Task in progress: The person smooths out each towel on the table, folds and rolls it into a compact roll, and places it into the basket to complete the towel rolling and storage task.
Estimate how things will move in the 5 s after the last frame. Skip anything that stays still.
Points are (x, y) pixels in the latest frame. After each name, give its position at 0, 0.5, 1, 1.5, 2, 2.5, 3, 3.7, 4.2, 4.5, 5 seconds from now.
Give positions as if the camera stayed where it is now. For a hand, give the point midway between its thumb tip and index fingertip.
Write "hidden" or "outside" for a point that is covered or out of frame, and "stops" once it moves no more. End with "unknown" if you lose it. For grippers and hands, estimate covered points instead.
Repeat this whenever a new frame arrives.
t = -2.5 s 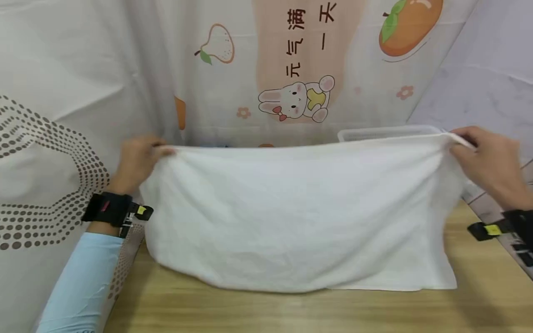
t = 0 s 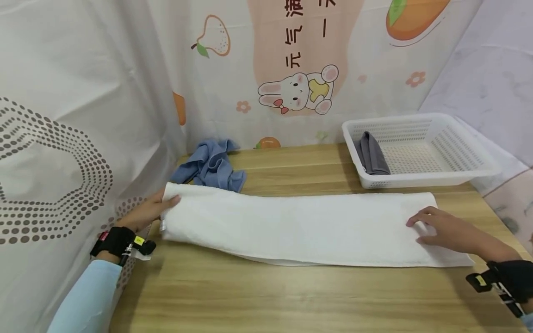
white towel: (308, 229) (307, 230) (317, 232) (334, 228) (322, 230) (309, 234) (306, 237) (306, 240) (302, 240) (295, 234) (304, 223)
left hand: (180, 194) (186, 217) (222, 205) (279, 196) (268, 209) (245, 224) (236, 224) (247, 232) (247, 230) (249, 232) (287, 256)
right hand: (420, 237) (417, 235) (339, 213) (280, 207) (318, 193) (349, 195) (364, 196) (365, 197) (347, 205) (327, 199) (298, 182)

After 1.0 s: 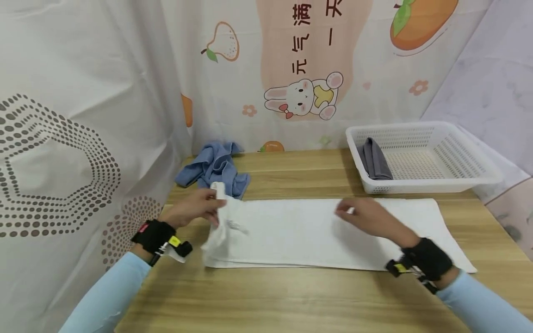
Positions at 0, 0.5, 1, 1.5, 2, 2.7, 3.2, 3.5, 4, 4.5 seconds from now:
white towel: (321, 234) (337, 230) (326, 233) (313, 236) (310, 240) (309, 243) (305, 243) (298, 237) (307, 226) (313, 223)
left hand: (227, 206) (284, 198) (271, 211) (250, 225) (240, 225) (250, 233) (250, 231) (252, 233) (291, 258) (303, 267)
right hand: (342, 216) (285, 209) (323, 196) (353, 198) (367, 200) (368, 201) (350, 208) (331, 202) (301, 185) (309, 196)

